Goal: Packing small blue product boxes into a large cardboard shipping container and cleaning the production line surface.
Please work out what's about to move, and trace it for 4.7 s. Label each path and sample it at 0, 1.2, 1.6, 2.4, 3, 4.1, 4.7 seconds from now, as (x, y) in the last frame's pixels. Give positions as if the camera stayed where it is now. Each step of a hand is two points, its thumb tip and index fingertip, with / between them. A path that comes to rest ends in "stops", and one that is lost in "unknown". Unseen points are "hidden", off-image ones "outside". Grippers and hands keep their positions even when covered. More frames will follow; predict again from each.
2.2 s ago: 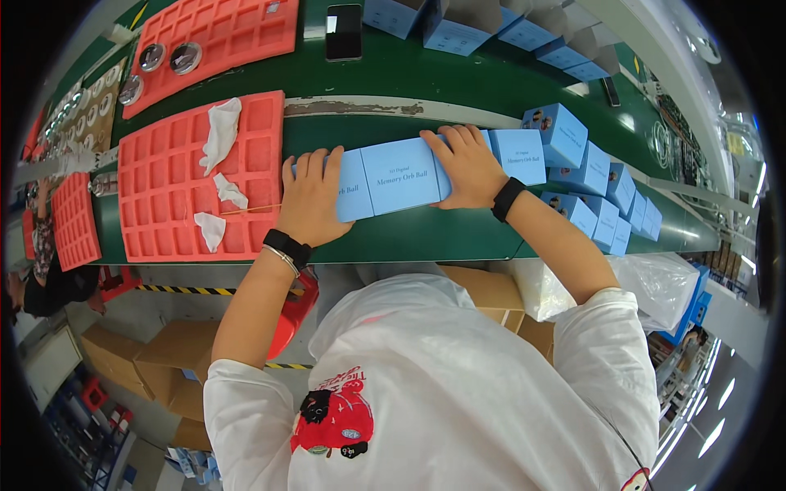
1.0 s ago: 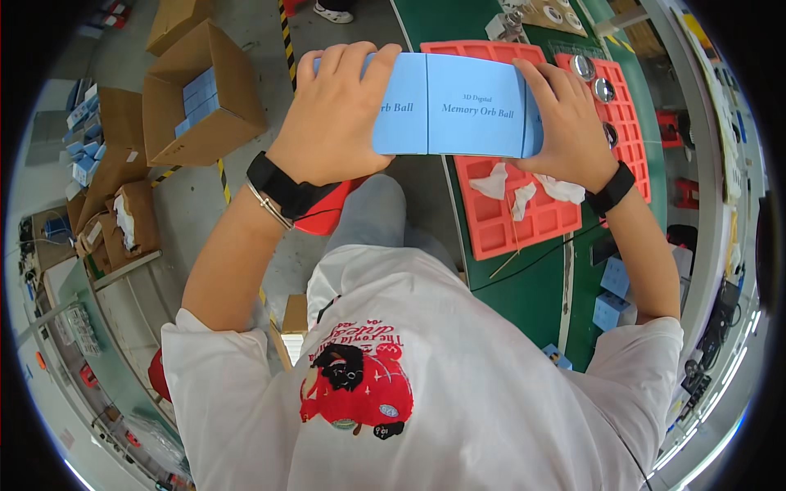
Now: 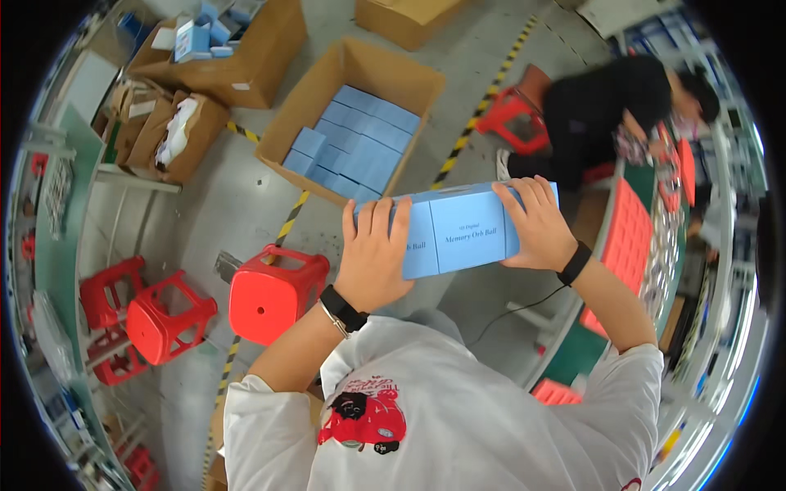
row of three blue product boxes: (454, 230) (334, 107) (332, 107) (362, 128) stops
left hand: (412, 261)/(410, 199) (333, 131)/(309, 117) (356, 133)/(332, 120) (373, 224)/(382, 212) (496, 433)/(502, 433) outside outside
right hand: (508, 252)/(500, 187) (356, 104)/(327, 95) (355, 109)/(339, 88) (458, 219)/(462, 204) (463, 471)/(467, 471) outside outside

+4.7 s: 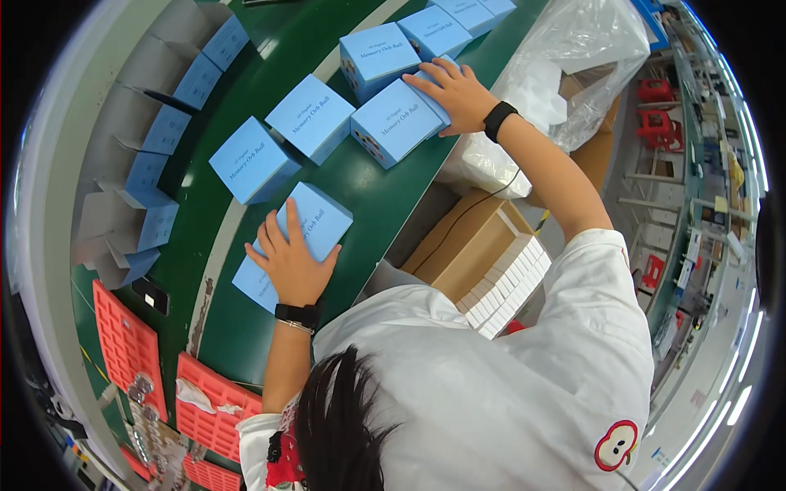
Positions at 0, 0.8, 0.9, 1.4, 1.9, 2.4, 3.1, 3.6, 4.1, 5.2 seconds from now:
row of four blue product boxes: (295, 243) (323, 241) (322, 242) (318, 244) (313, 268) (274, 324) (249, 490) outside outside (373, 469)
left hand: (333, 251)/(288, 200) (322, 291)/(275, 246) (317, 299)/(265, 255) (313, 297)/(263, 253) (316, 306)/(263, 275) (289, 346)/(236, 330) (271, 474)/(245, 486) outside outside (371, 451)/(386, 458)
right hand: (450, 127)/(404, 81) (389, 210)/(337, 171) (390, 210)/(337, 171) (390, 210)/(335, 165) (389, 218)/(324, 183) (339, 249)/(267, 231) (228, 440)/(199, 459) outside outside (358, 465)/(374, 470)

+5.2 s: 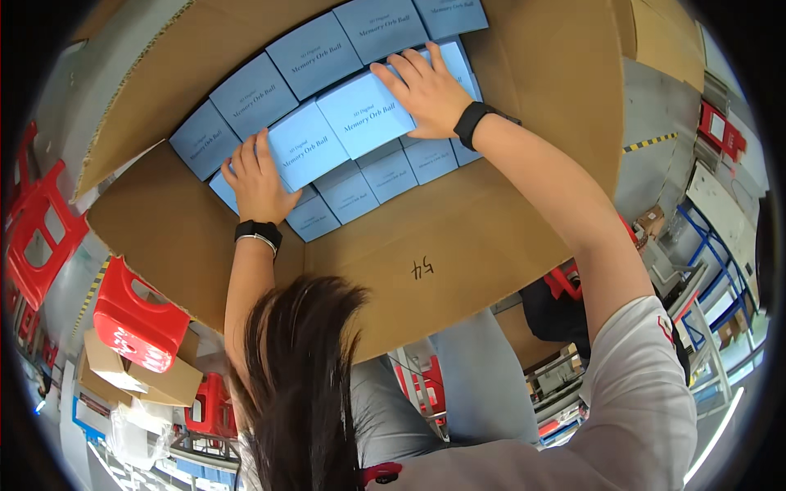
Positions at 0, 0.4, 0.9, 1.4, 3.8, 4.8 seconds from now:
left hand: (293, 185)/(264, 130) (297, 178)/(270, 129) (354, 214)/(318, 173) unknown
right hand: (407, 119)/(374, 66) (400, 119)/(368, 70) (411, 212)/(407, 175) unknown

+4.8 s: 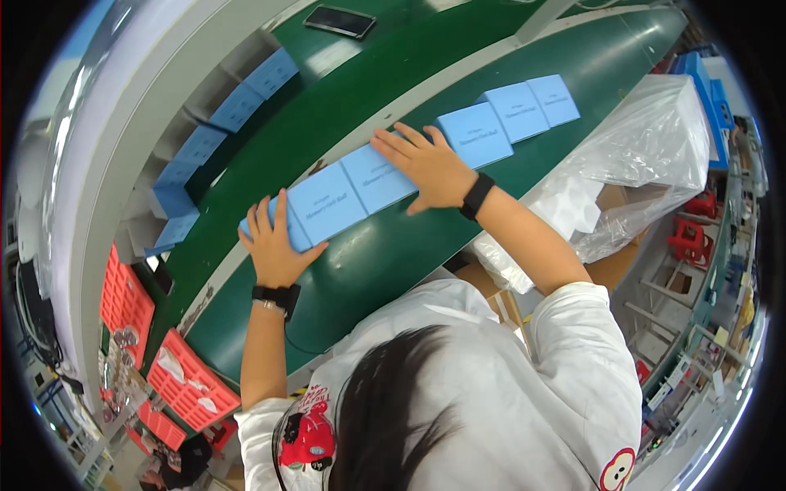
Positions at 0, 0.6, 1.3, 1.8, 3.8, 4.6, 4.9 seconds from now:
row of four blue product boxes: (350, 190) (349, 192) (340, 203) (338, 205) (316, 219) stops
small blue product box: (424, 153) (474, 143) (443, 166) (441, 167) (407, 201) (411, 213) (399, 220)
pair of blue product boxes: (531, 107) (521, 112) (510, 133) stops
left hand: (323, 249)/(281, 191) (460, 186)/(464, 118) (423, 203)/(423, 143) (426, 202)/(422, 145) (407, 231)/(414, 159) (405, 250)/(416, 182) unknown
right hand: (419, 202)/(379, 140) (545, 140)/(519, 78) (496, 167)/(483, 105) (505, 173)/(485, 113) (436, 187)/(428, 184) (445, 194)/(439, 195) (441, 198)/(436, 200)

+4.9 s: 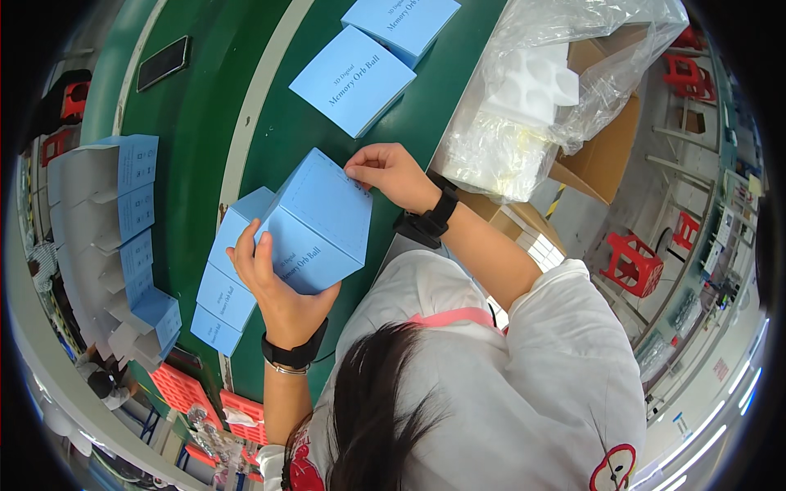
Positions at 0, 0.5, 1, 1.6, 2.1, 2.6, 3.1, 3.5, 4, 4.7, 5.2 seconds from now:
row of four blue product boxes: (227, 285) (227, 285) (227, 285) (227, 285) (227, 285) (227, 285) (227, 285) (245, 252) (238, 275) (243, 263) (244, 261)
small blue product box: (316, 221) (314, 221) (315, 223) (318, 225) (324, 228) (322, 221) (298, 179) (288, 184) (293, 181) (295, 173) (295, 173)
right hand: (347, 170)/(344, 175) (348, 168)/(345, 172) (350, 167)/(348, 174) (351, 177)/(353, 178) (364, 172)/(364, 168) (390, 155)/(394, 168) (403, 154)/(405, 166) (383, 162)/(388, 148) (316, 212)/(235, 194) (262, 190)/(232, 159) (226, 119)/(232, 99)

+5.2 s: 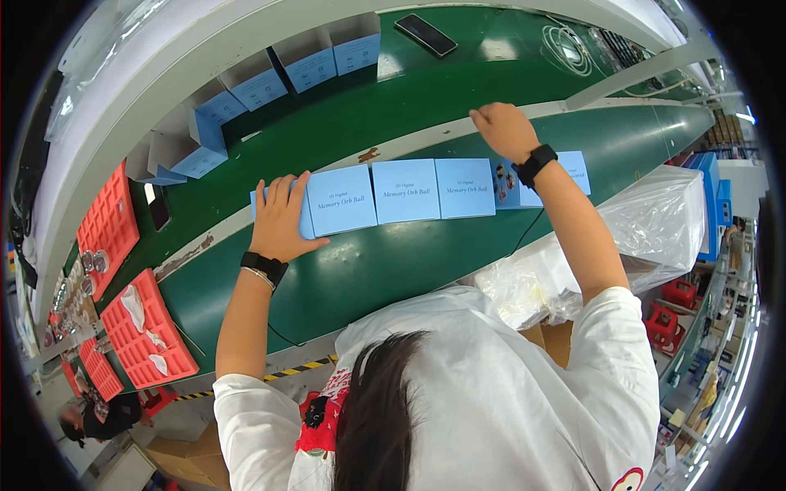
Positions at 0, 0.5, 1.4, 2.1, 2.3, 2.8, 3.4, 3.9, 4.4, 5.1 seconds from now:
row of four blue product boxes: (373, 194) (374, 195) (367, 223) (199, 401) (189, 440) (192, 485) outside outside (224, 466) (235, 450)
small blue product box: (465, 188) (462, 184) (458, 199) (252, 316) (198, 368) (167, 433) (175, 486) (194, 489) (211, 462) (221, 444)
left hand: (319, 239)/(306, 172) (319, 236)/(312, 167) (321, 267)/(309, 202) (233, 393)/(190, 373) (227, 430)/(190, 419) (232, 478)/(212, 481) (220, 486)/outside (215, 473)/(223, 485) (228, 446)/(238, 459) (241, 429)/(249, 444)
right hand: (470, 123)/(477, 118) (439, 220)/(434, 153) (431, 233)/(417, 172) (270, 344)/(210, 324) (232, 386)/(182, 375) (189, 439)/(174, 446) (180, 474)/(186, 488) (191, 475)/(202, 487) (209, 452)/(220, 463) (221, 434)/(233, 447)

